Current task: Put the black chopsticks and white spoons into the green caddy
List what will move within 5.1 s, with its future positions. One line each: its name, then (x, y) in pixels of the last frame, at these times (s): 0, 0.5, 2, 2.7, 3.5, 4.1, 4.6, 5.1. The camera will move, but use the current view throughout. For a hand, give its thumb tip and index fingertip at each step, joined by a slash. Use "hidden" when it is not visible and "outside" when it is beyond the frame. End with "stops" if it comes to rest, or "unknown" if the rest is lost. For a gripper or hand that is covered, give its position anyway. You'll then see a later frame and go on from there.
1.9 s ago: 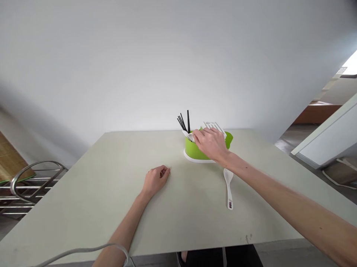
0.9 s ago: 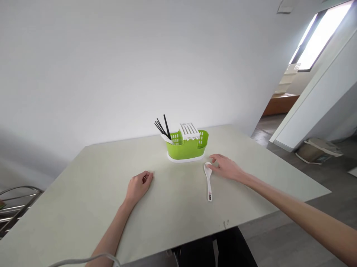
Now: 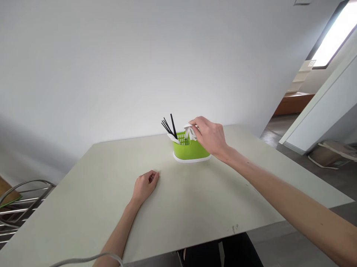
green utensil caddy: (191, 148) (191, 148) (205, 140) (224, 133) stops
white spoon: (190, 131) (184, 143) (222, 129) stops
right hand: (194, 125)/(191, 127) (189, 142)/(184, 147) (207, 140)/(206, 126) (227, 134)/(230, 118) (220, 167)/(221, 158) (220, 167)/(220, 159) stops

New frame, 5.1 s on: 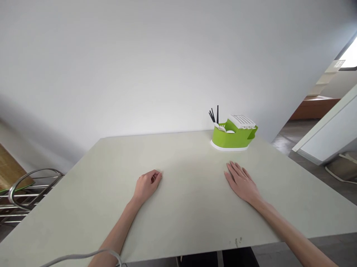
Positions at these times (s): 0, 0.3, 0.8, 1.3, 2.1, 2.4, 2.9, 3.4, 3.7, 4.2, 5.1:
green utensil caddy: (233, 135) (233, 135) (233, 135) (233, 135) (234, 136) (228, 139) (204, 149) (195, 154) stops
bunch of black chopsticks: (214, 116) (214, 116) (214, 116) (214, 116) (214, 116) (214, 116) (214, 116) (214, 116) (214, 116) (214, 116) (118, 146)
left hand: (161, 173)/(159, 181) (161, 173)/(159, 181) (161, 173)/(159, 180) (162, 173)/(159, 180) (161, 173)/(160, 180) (162, 173)/(160, 180) (162, 172)/(159, 180) (161, 173)/(160, 179) (161, 171)/(159, 176) (157, 139)/(153, 141) (75, 126)/(90, 133)
right hand: (226, 173)/(226, 163) (228, 179)/(228, 168) (230, 181)/(229, 170) (237, 172)/(240, 160) (243, 149)/(244, 139) (233, 156)/(239, 141) (212, 171)/(216, 150) (209, 178)/(210, 156) (231, 181)/(233, 163) (236, 179)/(234, 168) (236, 181)/(233, 171)

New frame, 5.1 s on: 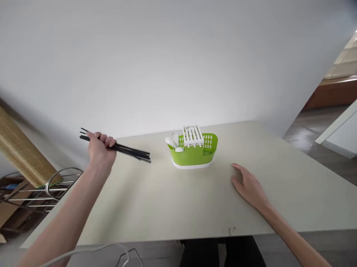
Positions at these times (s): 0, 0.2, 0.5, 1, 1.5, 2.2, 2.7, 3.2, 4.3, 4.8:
bunch of black chopsticks: (116, 146) (116, 167) (115, 173) (109, 188) (106, 188) (109, 192) stops
white spoon: (179, 149) (179, 149) (179, 149) (179, 149) (179, 149) (179, 149) (177, 143) (178, 143) (163, 131) (134, 172)
white spoon: (175, 139) (175, 139) (175, 139) (175, 139) (175, 139) hidden hidden hidden (163, 129) (133, 173)
white spoon: (170, 142) (170, 142) (170, 142) (170, 142) (170, 142) hidden hidden hidden (161, 131) (132, 174)
left hand: (84, 132)/(95, 136) (94, 145)/(103, 157) (117, 144)/(116, 156) (128, 167)/(127, 168) (133, 166)/(132, 161) (183, 152)/(182, 148) (178, 134)/(178, 136) (180, 133)/(178, 135) (158, 115)/(156, 120) (131, 158)/(130, 165)

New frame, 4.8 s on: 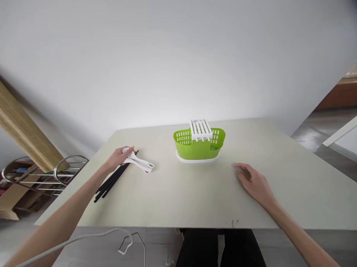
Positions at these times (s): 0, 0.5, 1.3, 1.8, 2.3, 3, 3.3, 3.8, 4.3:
green utensil caddy: (199, 144) (199, 144) (199, 144) (199, 144) (199, 144) (197, 140) (169, 133) (145, 133) (145, 134)
white spoon: (139, 161) (138, 174) (148, 176) stops
white spoon: (138, 162) (134, 175) (138, 174) stops
white spoon: (137, 163) (134, 177) (132, 175) (130, 178) (133, 178) (133, 172) stops
left hand: (137, 148)/(135, 154) (144, 162)/(142, 165) (145, 156)/(144, 155) (136, 160)/(136, 158) (144, 144)/(142, 146) (204, 134)/(203, 123) (170, 126)/(169, 116) (147, 129)/(145, 119) (184, 190)/(185, 175)

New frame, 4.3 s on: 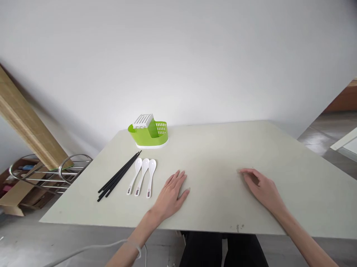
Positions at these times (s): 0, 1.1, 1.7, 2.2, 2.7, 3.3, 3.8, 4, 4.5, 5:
bunch of black chopsticks: (118, 177) (118, 177) (121, 174) (123, 168) (134, 164) (152, 158) (188, 170) (194, 171) (199, 176) (201, 178)
left hand: (188, 192)/(188, 176) (141, 174)/(141, 169) (121, 181)/(116, 176) (115, 181)/(118, 177) unknown
right hand: (246, 176)/(241, 173) (232, 191)/(227, 181) (231, 191)/(227, 182) (232, 192)/(228, 182) (232, 192)/(227, 182) (232, 192)/(227, 182) (232, 190)/(227, 181) stops

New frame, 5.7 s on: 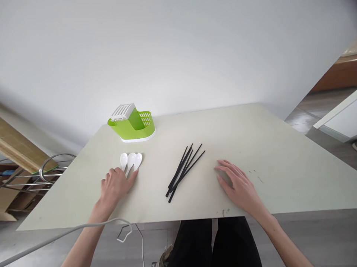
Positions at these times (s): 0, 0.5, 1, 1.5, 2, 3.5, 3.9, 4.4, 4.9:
green utensil caddy: (132, 125) (132, 125) (132, 125) (132, 125) (132, 125) (132, 125) (131, 126) (173, 120) (201, 120)
white spoon: (137, 163) (135, 162) (136, 157) (219, 163) (218, 166) (227, 170) stops
white spoon: (131, 163) (132, 162) (134, 158) (224, 163) (216, 169) (223, 170) stops
white spoon: (123, 162) (129, 161) (132, 158) (221, 161) (209, 155) (212, 166) stops
left hand: (135, 171)/(121, 176) (132, 171)/(125, 176) (135, 167)/(132, 175) (219, 170)/(211, 181) (206, 160)/(205, 171) (158, 119)/(156, 118) (126, 116)/(123, 110) (177, 107)/(172, 102) (207, 107)/(203, 98)

